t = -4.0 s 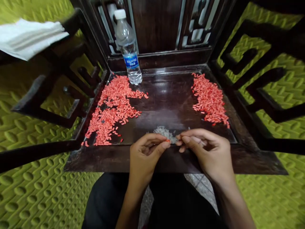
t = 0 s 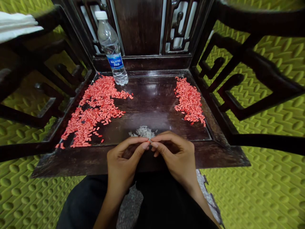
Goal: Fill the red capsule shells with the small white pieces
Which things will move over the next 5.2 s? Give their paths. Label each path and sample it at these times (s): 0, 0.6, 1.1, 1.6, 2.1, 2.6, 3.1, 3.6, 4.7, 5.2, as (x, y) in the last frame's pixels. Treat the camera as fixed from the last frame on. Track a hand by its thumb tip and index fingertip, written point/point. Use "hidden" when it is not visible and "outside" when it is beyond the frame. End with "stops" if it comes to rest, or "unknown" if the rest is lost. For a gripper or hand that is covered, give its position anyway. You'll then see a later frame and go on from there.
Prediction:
left hand: (148, 143)/(149, 140) (152, 146)/(154, 146) (151, 146)/(154, 146) (149, 144)/(150, 144) (150, 146)/(152, 146) (149, 144)/(152, 144) stops
right hand: (152, 141)/(149, 141) (156, 143)/(152, 147) (156, 142)/(152, 147) (152, 143)/(150, 144) (151, 146)/(149, 148) (153, 144)/(149, 144) (153, 145)/(149, 146) (153, 144)/(149, 145) (153, 143)/(150, 145) (154, 144)/(151, 147)

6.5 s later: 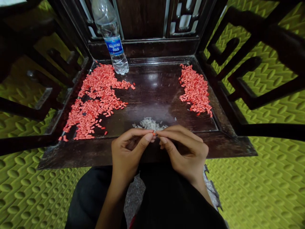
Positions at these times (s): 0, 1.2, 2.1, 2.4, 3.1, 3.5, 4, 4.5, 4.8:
red capsule shell: hidden hidden (103, 129) hidden hidden hidden (148, 132) stops
left hand: (152, 134)/(153, 132) (155, 137)/(154, 131) (104, 130)/(104, 134) (109, 129)/(110, 130) (131, 128)/(129, 129) (143, 127)/(141, 129) (148, 130)/(146, 130) (150, 131)/(148, 131) (151, 132)/(149, 131)
right hand: (162, 137)/(154, 134) (160, 134)/(156, 135) (179, 122)/(174, 120) (183, 129)/(175, 118) (159, 131)/(157, 132) (156, 130)/(156, 131) (161, 125)/(159, 130) (159, 128)/(155, 127) (159, 128)/(156, 130)

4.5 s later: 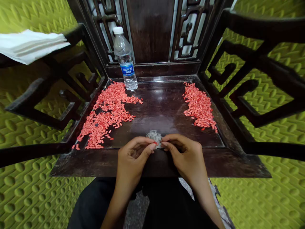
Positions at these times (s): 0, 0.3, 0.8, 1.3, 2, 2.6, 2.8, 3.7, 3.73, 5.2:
red capsule shell: (156, 144) (155, 144) (159, 148) (160, 147) (159, 146) (159, 149) (159, 149) (157, 147) (157, 147) (159, 149)
left hand: (156, 145)/(154, 144) (156, 145)/(155, 144) (158, 147)/(159, 147) (159, 147)/(161, 147) (159, 147)/(159, 148) (160, 150)/(158, 148) (160, 151)/(158, 148) (158, 148)/(157, 146) (158, 148)/(157, 146) (159, 151)/(158, 151)
right hand: (164, 142)/(160, 141) (164, 141)/(161, 143) (166, 142)/(163, 143) (168, 140)/(167, 141) (165, 141)/(164, 143) (163, 146)/(161, 147) (162, 145)/(161, 148) (161, 145)/(158, 142) (161, 145)/(158, 143) (159, 149)/(159, 153)

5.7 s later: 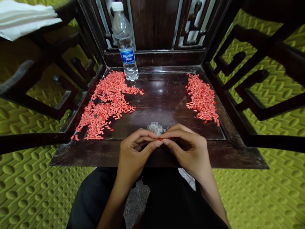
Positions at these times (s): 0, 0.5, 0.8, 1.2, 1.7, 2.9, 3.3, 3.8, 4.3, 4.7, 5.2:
left hand: (164, 141)/(159, 139) (112, 128)/(111, 128) (120, 126)/(119, 128) (149, 133)/(148, 134) (151, 136)/(150, 136) (155, 138)/(156, 139) (155, 138)/(156, 140) (156, 138)/(159, 140) (157, 138)/(159, 139) (157, 139)/(160, 140) (164, 138)/(161, 143)
right hand: (162, 139)/(158, 140) (183, 121)/(179, 117) (163, 134)/(162, 134) (157, 138)/(155, 137) (158, 139)/(155, 142) (169, 131)/(166, 135) (168, 133)/(166, 135) (168, 132)/(163, 131) (167, 130)/(169, 134) (170, 133)/(169, 135) (168, 131)/(169, 131)

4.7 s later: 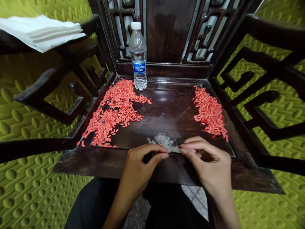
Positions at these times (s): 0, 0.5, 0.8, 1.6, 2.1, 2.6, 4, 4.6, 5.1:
red capsule shell: hidden (169, 163) (162, 150) (164, 147) (162, 146) (166, 152) (168, 148) (168, 149) (170, 151)
left hand: (166, 152)/(169, 154) (175, 152)/(172, 157) (165, 147)/(164, 149) (164, 144)/(166, 144) (165, 145)/(170, 141) (172, 153)/(167, 150) (170, 148)/(169, 149) (170, 150)/(168, 149) (172, 153)/(171, 153)
right hand: (180, 147)/(180, 149) (180, 145)/(180, 145) (178, 147)/(178, 147) (175, 144)/(174, 143) (173, 145)/(171, 144) (173, 149)/(171, 149) (170, 151)/(168, 145) (172, 149)/(171, 154) (173, 151)/(171, 156)

